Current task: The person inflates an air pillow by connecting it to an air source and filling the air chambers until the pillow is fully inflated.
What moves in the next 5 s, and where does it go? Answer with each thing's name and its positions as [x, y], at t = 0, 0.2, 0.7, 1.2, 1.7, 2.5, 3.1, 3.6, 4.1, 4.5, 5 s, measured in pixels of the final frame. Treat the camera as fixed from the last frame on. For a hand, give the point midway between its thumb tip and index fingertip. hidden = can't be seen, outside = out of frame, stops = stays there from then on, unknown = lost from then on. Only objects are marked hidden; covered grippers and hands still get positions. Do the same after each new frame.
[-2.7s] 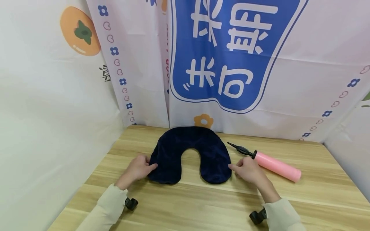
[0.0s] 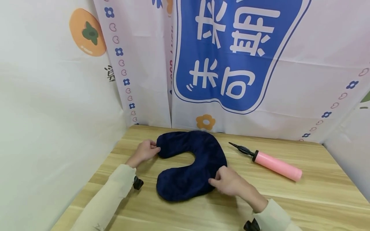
navy U-shaped air pillow: [205, 157] [207, 158] [208, 161] [205, 171] [201, 168] [199, 165] [198, 165] [198, 164] [200, 160] stops
left hand: [153, 149] [154, 164] [158, 171] [152, 167] [148, 159] [166, 168] [192, 192] [191, 188] [191, 177] stops
right hand: [212, 181] [222, 170] [222, 171] [220, 184] [214, 170] [205, 190] [197, 196] [195, 196] [192, 183] stops

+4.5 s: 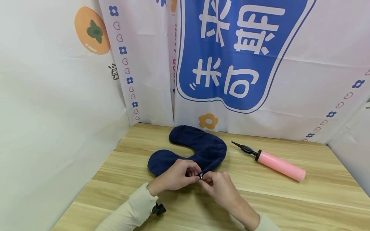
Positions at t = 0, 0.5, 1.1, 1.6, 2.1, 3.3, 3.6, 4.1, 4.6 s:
navy U-shaped air pillow: [204, 159] [204, 159] [203, 160] [200, 162] [199, 159] [193, 159] [193, 158] [193, 160] [193, 163]
left hand: [196, 176] [196, 177] [196, 180] [189, 181] [197, 179] [196, 182] [200, 176] [200, 178] [202, 180]
right hand: [195, 181] [197, 180] [203, 184] [209, 181] [204, 181] [209, 173] [211, 173] [219, 164] [221, 159]

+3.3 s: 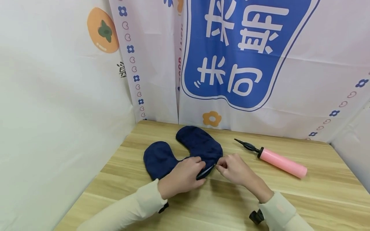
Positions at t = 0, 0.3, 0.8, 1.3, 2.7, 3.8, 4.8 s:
navy U-shaped air pillow: [197, 154] [197, 154] [197, 155] [196, 158] [192, 164] [190, 159] [192, 158]
left hand: [199, 176] [204, 171] [203, 173] [205, 175] [169, 177] [167, 158] [191, 163]
right hand: [212, 168] [214, 168] [222, 160] [224, 156] [219, 164] [210, 153] [197, 161]

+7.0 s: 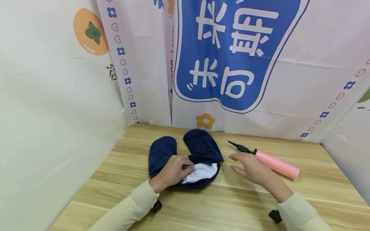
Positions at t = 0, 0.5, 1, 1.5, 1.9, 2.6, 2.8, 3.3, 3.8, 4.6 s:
pink hand air pump: [269, 162] [269, 161] [269, 162] [266, 160] [263, 159] [252, 163] [250, 168] [245, 179] [243, 182] [239, 185]
left hand: [191, 168] [191, 168] [190, 167] [192, 161] [193, 161] [195, 161] [195, 160] [196, 160] [196, 161] [192, 159]
right hand: [225, 162] [264, 161] [268, 165] [264, 161] [260, 161] [254, 169] [251, 174] [244, 182] [242, 187] [240, 192]

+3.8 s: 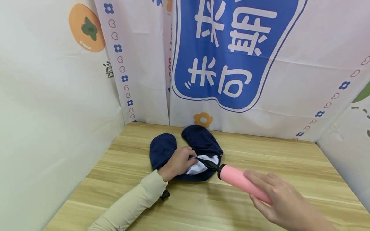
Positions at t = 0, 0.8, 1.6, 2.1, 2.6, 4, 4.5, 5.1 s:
pink hand air pump: [241, 181] [237, 184] [240, 184] [239, 186] [237, 185] [227, 187] [229, 185] [226, 182]
left hand: [194, 160] [190, 158] [194, 158] [193, 159] [192, 155] [185, 156] [184, 157] [181, 157]
right hand: [240, 185] [238, 190] [243, 190] [242, 192] [240, 190] [230, 195] [232, 192] [228, 189]

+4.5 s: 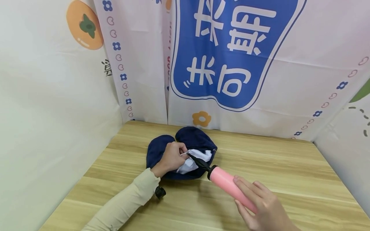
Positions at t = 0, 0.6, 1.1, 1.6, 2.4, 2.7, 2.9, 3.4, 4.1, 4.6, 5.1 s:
navy U-shaped air pillow: [184, 157] [181, 157] [179, 152] [172, 148] [167, 149] stops
pink hand air pump: [228, 184] [225, 181] [215, 177] [210, 167] [211, 174] [208, 177] [206, 176] [207, 179] [202, 176] [223, 188] [205, 180]
left hand: [183, 156] [179, 156] [175, 151] [169, 143] [185, 160] [187, 155] [186, 154] [178, 148] [183, 155] [178, 149] [185, 157]
right hand: [230, 190] [227, 187] [217, 181] [212, 171] [213, 179] [210, 181] [207, 182] [210, 185] [202, 181] [228, 195] [206, 185]

